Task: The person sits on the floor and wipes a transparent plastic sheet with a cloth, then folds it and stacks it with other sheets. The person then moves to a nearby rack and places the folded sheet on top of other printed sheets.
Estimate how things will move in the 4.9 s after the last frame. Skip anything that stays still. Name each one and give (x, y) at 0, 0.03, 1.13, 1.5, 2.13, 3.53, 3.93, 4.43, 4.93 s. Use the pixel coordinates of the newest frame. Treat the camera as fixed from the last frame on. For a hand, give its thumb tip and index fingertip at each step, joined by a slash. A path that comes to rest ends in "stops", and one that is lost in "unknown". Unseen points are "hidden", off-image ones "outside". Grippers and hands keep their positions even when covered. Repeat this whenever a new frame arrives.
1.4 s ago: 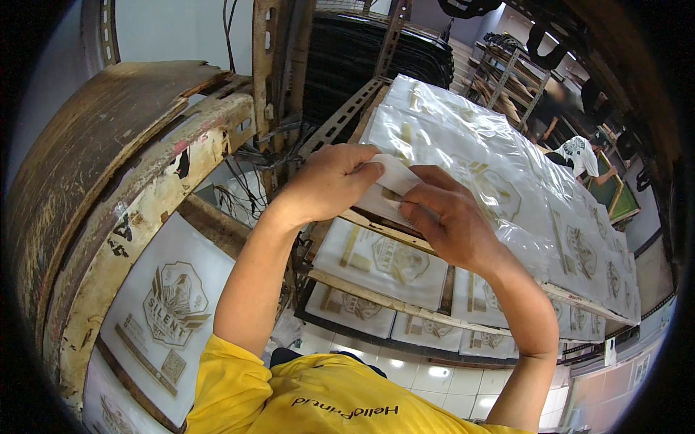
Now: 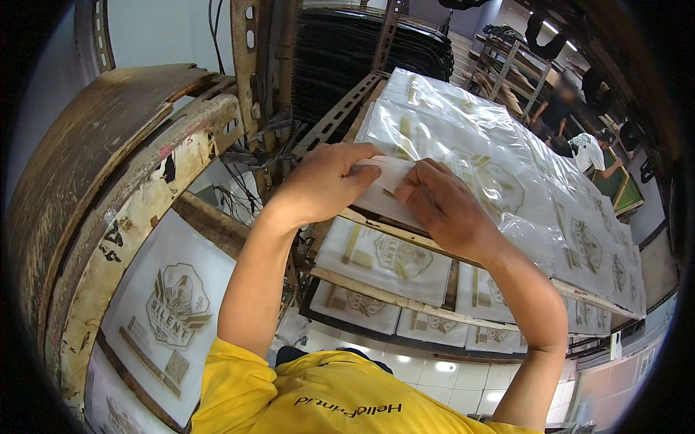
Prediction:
left hand: (378, 176)/(382, 161) (379, 174)/(382, 160) (376, 169)/(383, 157) (378, 164)/(379, 160) (378, 170)/(381, 153) (365, 170)/(382, 154) (366, 159)/(379, 127) (382, 168)/(367, 138) (367, 169)/(363, 146)
right hand: (401, 196)/(408, 189) (399, 200)/(408, 190) (402, 187)/(404, 179) (392, 202)/(397, 179) (403, 174)/(406, 176) (400, 190)/(413, 163) (393, 213)/(403, 172) (535, 205)/(542, 196) (531, 222)/(541, 212)

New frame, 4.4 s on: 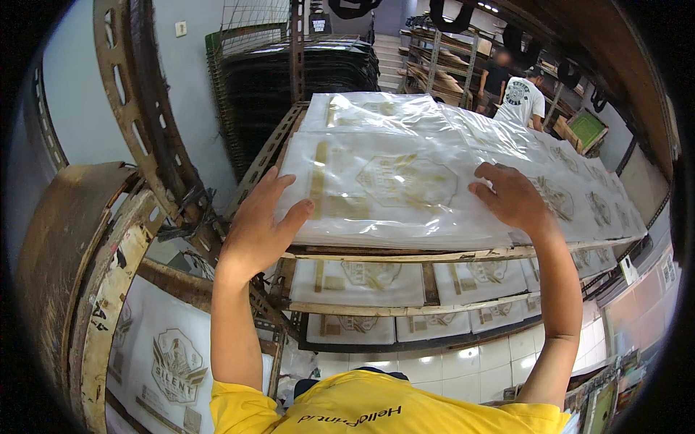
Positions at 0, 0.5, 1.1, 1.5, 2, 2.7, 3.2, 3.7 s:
stack of clear plastic sheets with gold print: (391, 187) (396, 189) (402, 187) (391, 190) (406, 198) stops
left hand: (303, 205)/(286, 180) (291, 209)/(286, 188) (294, 207)/(282, 187) (304, 219)/(287, 195) (312, 212)/(291, 192) (457, 428)/(450, 424) outside outside
right hand: (474, 185)/(481, 173) (475, 202)/(485, 189) (434, 140)/(437, 128) (414, 146)/(419, 143) (415, 125)/(417, 122) (259, 399)/(226, 403) outside (353, 369)/(354, 365)

